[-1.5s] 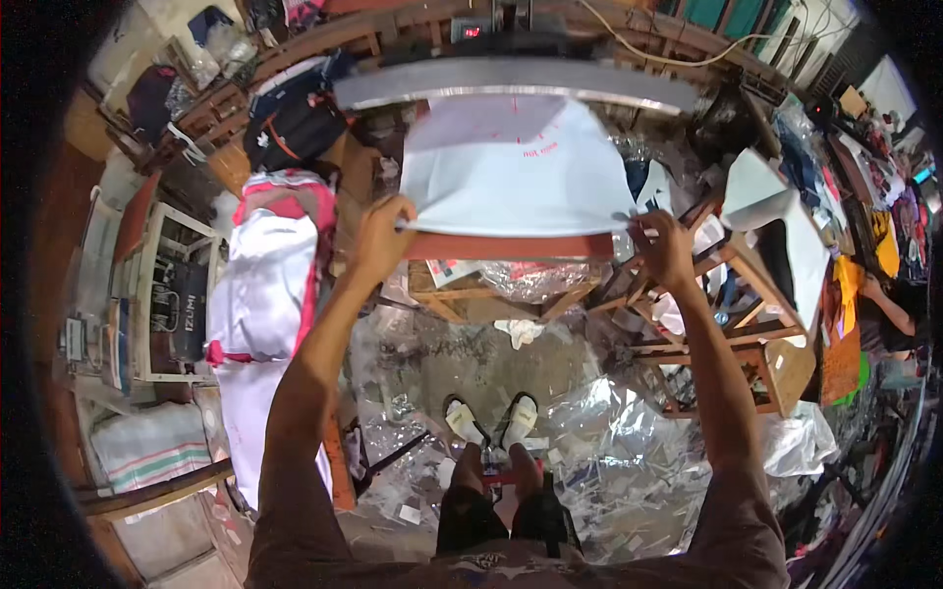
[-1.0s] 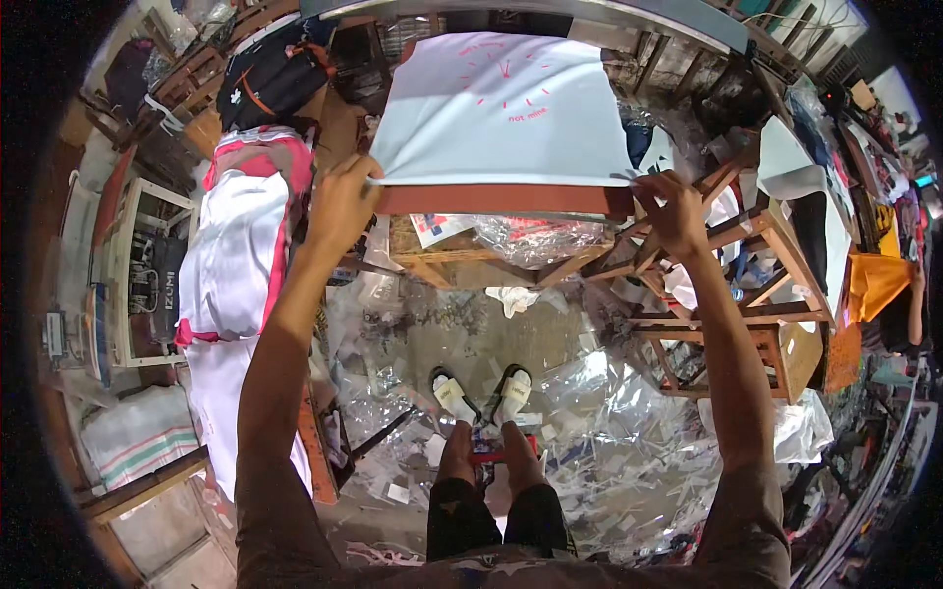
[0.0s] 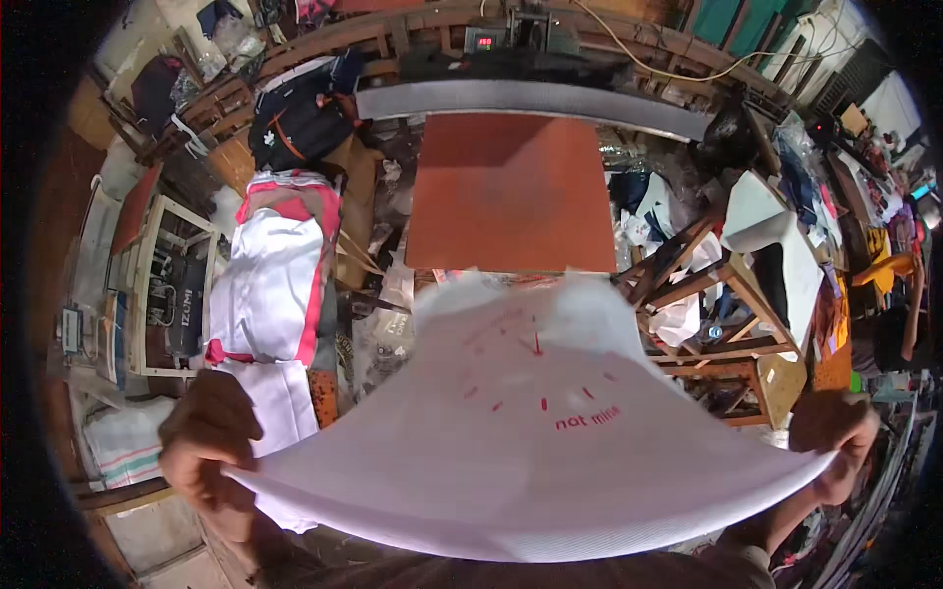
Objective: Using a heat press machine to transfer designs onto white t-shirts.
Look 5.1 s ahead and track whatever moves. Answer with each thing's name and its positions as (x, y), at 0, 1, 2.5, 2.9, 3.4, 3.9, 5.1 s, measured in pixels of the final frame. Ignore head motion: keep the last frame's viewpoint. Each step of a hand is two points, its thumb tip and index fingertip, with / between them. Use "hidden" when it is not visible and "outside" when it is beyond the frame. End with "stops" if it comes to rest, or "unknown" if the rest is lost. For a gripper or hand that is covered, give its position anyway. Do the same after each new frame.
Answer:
white t-shirt with red clock print: (533, 420) (532, 148) (510, 199) (500, 213) stops
white protective sheet: (774, 243) (774, 243) (774, 243) (774, 243) (759, 230) (653, 236) (474, 236)
left hand: (258, 471)/(245, 459) (356, 213)/(355, 194) (454, 234)/(443, 197) (400, 314)/(386, 286) (408, 463)/(398, 458) (438, 358)/(452, 356) (431, 255)/(424, 263)
right hand: (826, 471)/(823, 448) (736, 233)/(731, 216) (589, 234)/(597, 200) (696, 270)/(718, 218) (753, 240)/(753, 231) (590, 197)/(601, 195) (531, 240)/(537, 253)

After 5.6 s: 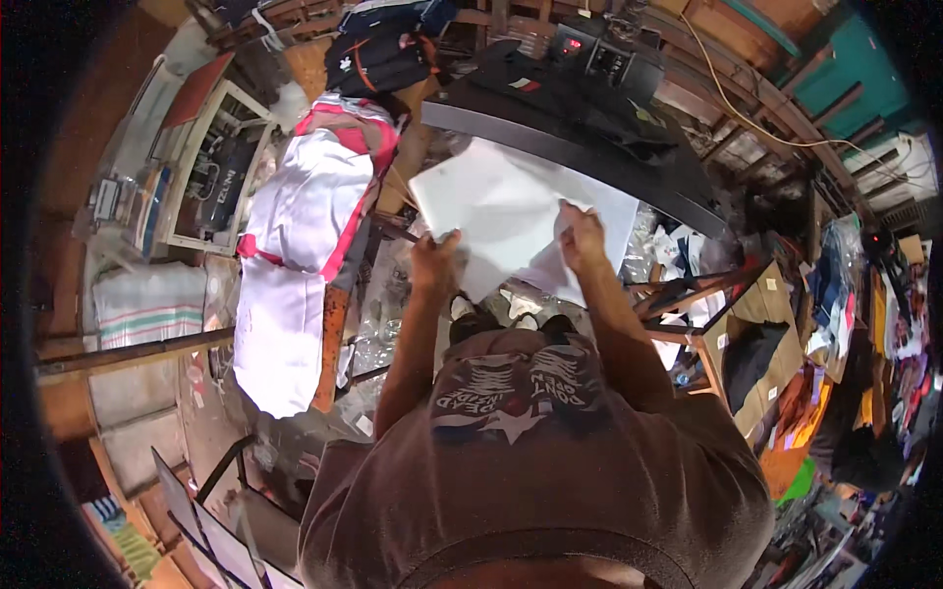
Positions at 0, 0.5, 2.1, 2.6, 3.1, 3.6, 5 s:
white protective sheet: (494, 211) (513, 210) hidden hidden hidden hidden hidden
black heat press lid with wrapped handle: (575, 125) (575, 125) (561, 188) (551, 190) stops
left hand: (456, 233)/(452, 230) (505, 256)/(500, 260) (460, 327)/(467, 329) (475, 497)/(484, 499) (433, 349)/(438, 351) (452, 335)/(451, 332) (449, 349)/(452, 357)
right hand: (567, 203)/(570, 199) (579, 193)/(604, 169) (584, 207)/(595, 182) (760, 111)/(739, 62) (458, 263)/(444, 220) (523, 338)/(521, 319) (595, 360)/(588, 360)

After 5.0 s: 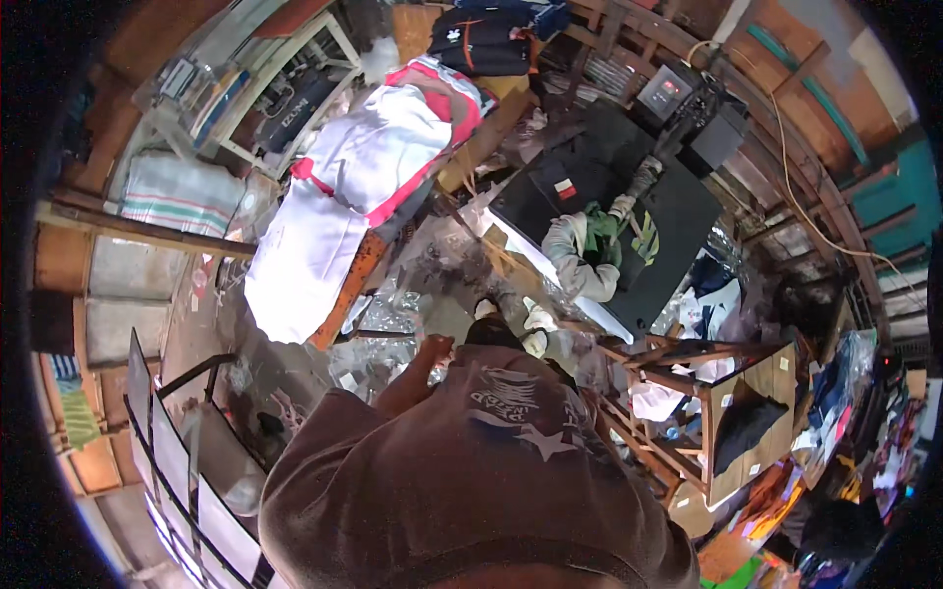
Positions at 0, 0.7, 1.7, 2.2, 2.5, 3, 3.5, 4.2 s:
left hand: (454, 336)/(454, 345) (431, 286)/(429, 291) (400, 164)/(390, 153) (463, 164)/(455, 143) (376, 153)/(362, 135) (373, 158)/(360, 140) unknown
right hand: (590, 390)/(584, 389) (568, 372)/(571, 373) (535, 383)/(534, 379) (536, 388)/(539, 384) (524, 399)/(527, 392) (514, 359)/(519, 356) (511, 353)/(512, 351) (524, 346)/(524, 340)

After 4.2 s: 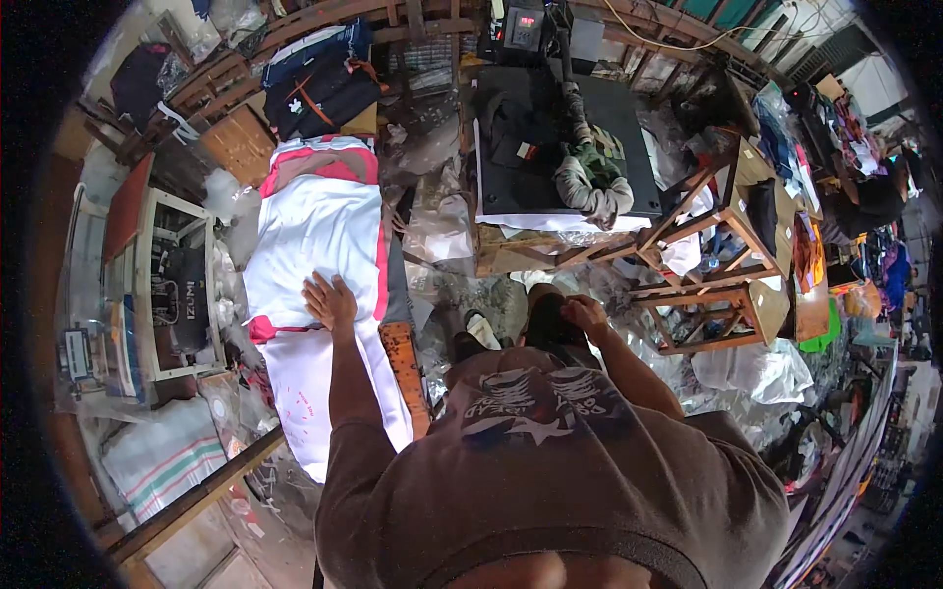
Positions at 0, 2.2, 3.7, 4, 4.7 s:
black heat press lid with wrapped handle: (563, 147) (563, 147) (544, 138) (557, 143) (602, 87)
left hand: (336, 278)/(312, 273) (402, 122)/(406, 117) (470, 375)/(465, 377) (483, 393)/(475, 390) (456, 343)/(463, 347)
right hand: (570, 300)/(564, 297) (591, 276)/(581, 269) (557, 200)/(556, 150) (593, 169)/(572, 114) outside

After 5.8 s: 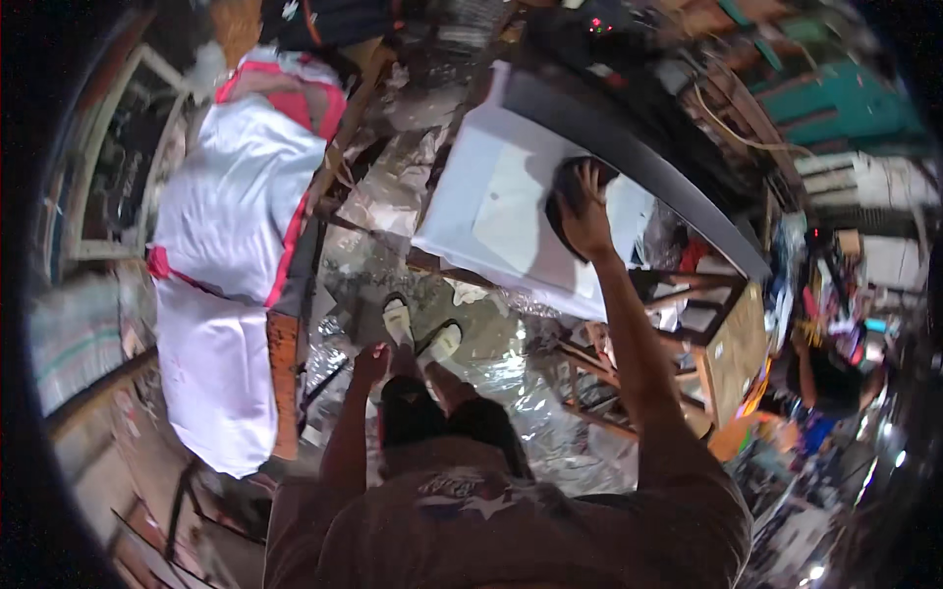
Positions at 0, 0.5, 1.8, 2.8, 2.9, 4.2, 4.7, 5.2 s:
white protective sheet: (533, 214) (533, 214) (533, 214) (533, 214) (533, 214) (683, 192) (705, 306) (743, 310)
folded black cloth: (575, 199) (537, 101) (543, 222) (744, 369) stops
left hand: (387, 348)/(383, 346) (369, 395)/(369, 391) (352, 400)/(353, 399) (425, 237)/(402, 194) (425, 239)/(397, 197) (372, 245)/(362, 234) (375, 241)/(373, 244) (381, 251)/(375, 249)
right hand: (562, 191)/(577, 160) (538, 96)/(562, 87) (505, 270)/(523, 223) (684, 315)/(705, 314) (625, 286)/(649, 277) (739, 228)/(733, 223) (743, 361)/(740, 361) (644, 321)/(646, 309)

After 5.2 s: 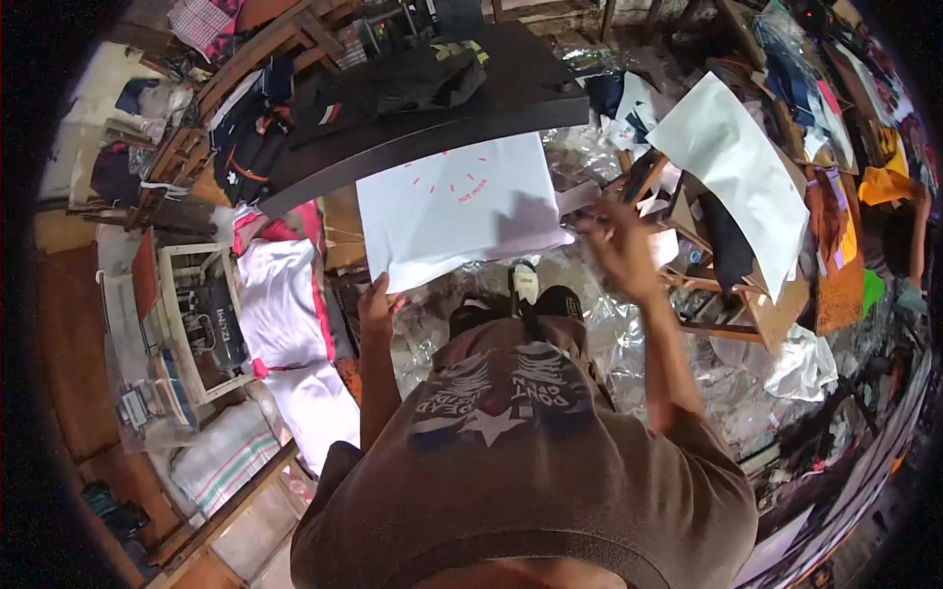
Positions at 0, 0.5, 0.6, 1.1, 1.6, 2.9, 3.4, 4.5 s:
white t-shirt with red clock print: (460, 211) (437, 267) (392, 368) (296, 483) (247, 472) (329, 419) stops
white t-shirt: (281, 302) (281, 302) (281, 302) (281, 302) (281, 302) (291, 296) (292, 298) (299, 344)
left hand: (384, 276)/(387, 275) (341, 370)/(339, 344) (305, 453)/(304, 411) (297, 526)/(297, 513) (230, 545)/(224, 530) (435, 430)/(446, 429) (440, 433)/(452, 430) (277, 410)/(270, 405)
right hand: (605, 227)/(610, 212) (648, 266)/(642, 260) (705, 323)/(697, 304) (233, 328)/(241, 326) (158, 393)/(163, 386) (333, 317)/(335, 305) (322, 316)/(326, 311) (235, 392)/(225, 365)

